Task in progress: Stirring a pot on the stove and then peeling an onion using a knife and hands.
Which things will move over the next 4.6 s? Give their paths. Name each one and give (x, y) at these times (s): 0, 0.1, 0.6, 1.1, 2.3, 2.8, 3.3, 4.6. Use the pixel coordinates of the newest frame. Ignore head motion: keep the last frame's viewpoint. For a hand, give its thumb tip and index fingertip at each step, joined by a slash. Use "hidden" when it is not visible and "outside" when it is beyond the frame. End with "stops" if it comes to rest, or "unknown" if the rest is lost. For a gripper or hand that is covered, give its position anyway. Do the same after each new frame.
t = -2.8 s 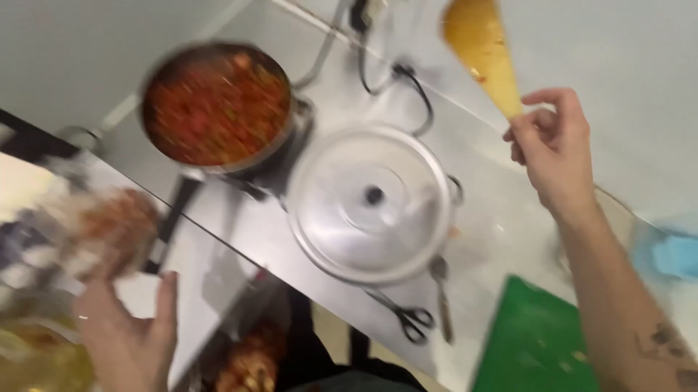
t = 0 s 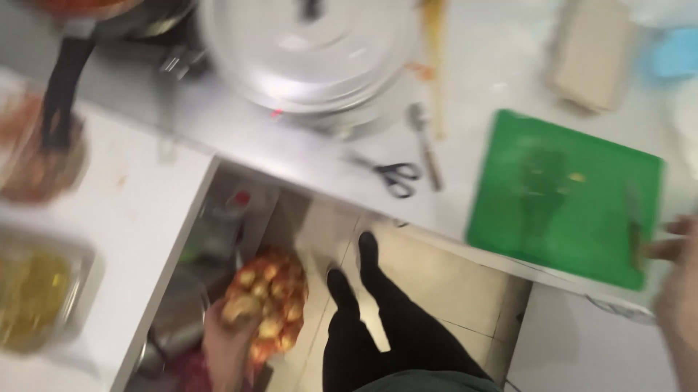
yellow onion: (240, 310) (237, 313) (494, 244) (609, 216) (604, 216) (598, 215) (595, 220) (633, 224)
small paring knife: (635, 226) (635, 226) (637, 228) (654, 234) (630, 227) (610, 223) (606, 234) (601, 255)
left hand: (260, 312)/(230, 298) (257, 317)/(224, 301) (505, 274)/(496, 221) (609, 233)/(615, 195) (583, 234)/(620, 203) (579, 236)/(613, 204) (575, 238)/(611, 207) (609, 248)/(656, 206)

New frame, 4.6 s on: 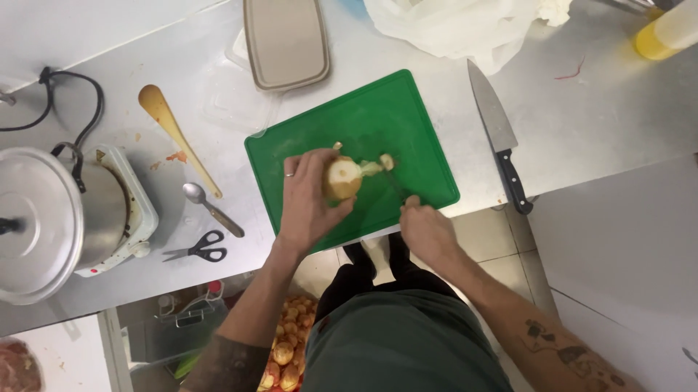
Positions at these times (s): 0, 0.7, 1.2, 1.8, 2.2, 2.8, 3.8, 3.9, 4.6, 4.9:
yellow onion: (341, 177) (350, 183) (354, 182) (352, 185) (348, 184) (317, 185) (290, 157) (285, 155) (286, 149) (300, 162)
small paring knife: (398, 189) (383, 177) (377, 178) (374, 184) (380, 201) (382, 186) (383, 121) (386, 120) (385, 123) (411, 119)
left hand: (349, 203)/(338, 156) (355, 203)/(350, 166) (362, 202)/(358, 168) (362, 202)/(355, 169) (358, 201)/(348, 168) (326, 210)/(312, 160) (252, 155)/(311, 155) (251, 150)/(307, 151) (253, 144)/(313, 142) (285, 165)/(305, 141)
right hand: (404, 211)/(410, 219) (390, 204)/(402, 210) (386, 205)/(393, 215) (387, 207)/(394, 215) (391, 228)/(398, 231) (388, 211)/(397, 216) (369, 155)/(374, 146) (371, 151)/(380, 137) (359, 163)/(365, 152) (402, 148)/(402, 147)

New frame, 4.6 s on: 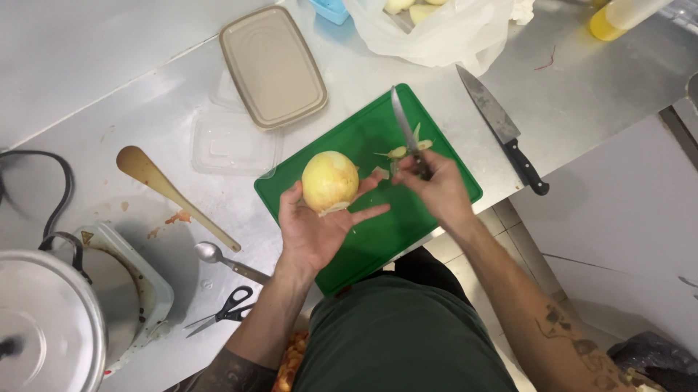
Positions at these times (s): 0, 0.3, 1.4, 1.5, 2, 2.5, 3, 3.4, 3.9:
yellow onion: (329, 181) (336, 190) (384, 198) (382, 199) (383, 199) (386, 202) (381, 195) (382, 198) (380, 222)
small paring knife: (409, 135) (434, 126) (399, 200) (399, 206) (397, 206) (402, 211) (397, 204) (405, 229) (474, 183)
left hand: (297, 183)/(353, 167) (326, 197)/(332, 168) (385, 221)/(377, 184) (385, 223)/(374, 186) (389, 222)/(372, 192) (393, 220)/(376, 190) (393, 223)/(372, 192) (393, 215)/(366, 185) (375, 237)/(361, 205)
right hand: (391, 178)/(394, 167) (431, 155)/(429, 154) (409, 229)/(424, 236) (409, 232)/(424, 240) (408, 235)/(425, 238) (413, 234)/(425, 231) (416, 237)/(418, 220) (427, 254)/(429, 242) (474, 199)/(482, 203)

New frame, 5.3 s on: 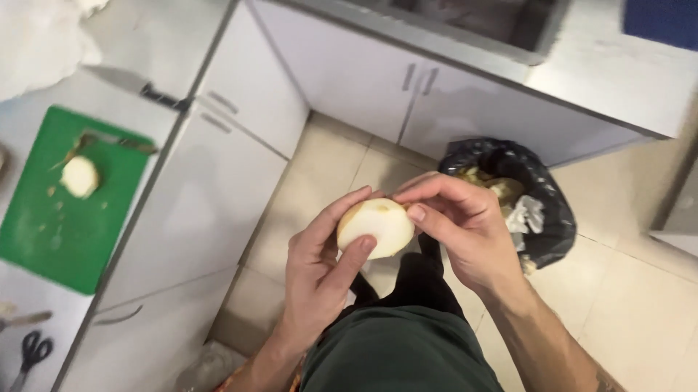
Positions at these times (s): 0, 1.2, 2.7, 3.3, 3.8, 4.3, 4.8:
yellow onion: (375, 228) outside outside outside outside outside (685, 206)
left hand: (373, 236)/(371, 193) outside outside outside outside outside outside/(673, 168)
right hand: (408, 210)/(400, 201) outside outside outside outside outside outside

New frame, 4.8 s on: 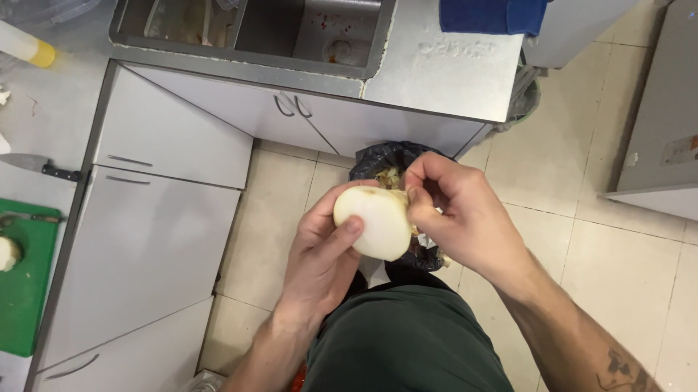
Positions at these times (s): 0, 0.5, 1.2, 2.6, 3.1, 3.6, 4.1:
yellow onion: (373, 221) (379, 206) (377, 195) (371, 196) (367, 199) (363, 196) (364, 206)
left hand: (360, 219)/(371, 186) (365, 200)/(372, 172) (418, 219)/(384, 167) (361, 180)/(389, 170) (354, 180)/(382, 170) (372, 203)/(367, 154) (373, 217)/(383, 173)
right hand: (414, 192)/(416, 203) (415, 181)/(409, 192) (395, 192)/(404, 204) (423, 174)/(411, 180) (430, 163)/(419, 170) (392, 202)/(399, 189) (406, 185)/(411, 186)

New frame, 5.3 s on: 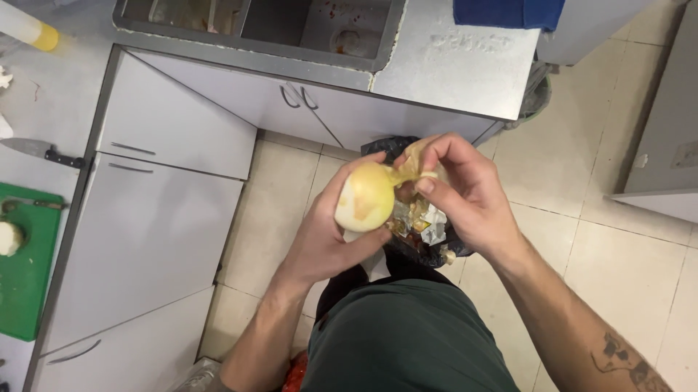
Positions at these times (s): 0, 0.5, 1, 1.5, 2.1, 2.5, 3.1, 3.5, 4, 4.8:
yellow onion: (365, 197) (388, 204) (393, 202) (386, 199) (359, 192) (307, 213) (194, 239) (75, 230) outside outside
strip of onion skin: (414, 161) (431, 169) (415, 183) (405, 191) (427, 176) (419, 187) hidden hidden hidden hidden
left hand: (394, 238)/(381, 157) (403, 229)/(390, 156) (408, 231)/(394, 159) (410, 240)/(394, 158) (366, 221)/(374, 163) (321, 236)/(317, 191) (199, 256)/(175, 223) (79, 237)/(46, 223) outside (31, 223)/outside
right hand: (417, 175)/(422, 174) (401, 177)/(402, 150) (420, 175)/(404, 176) (417, 169)/(402, 174) (446, 146)/(432, 153) (437, 179)/(441, 183) (356, 209)/(361, 215) (273, 188)/(285, 193) (190, 140)/(203, 146) (170, 136)/(188, 139)

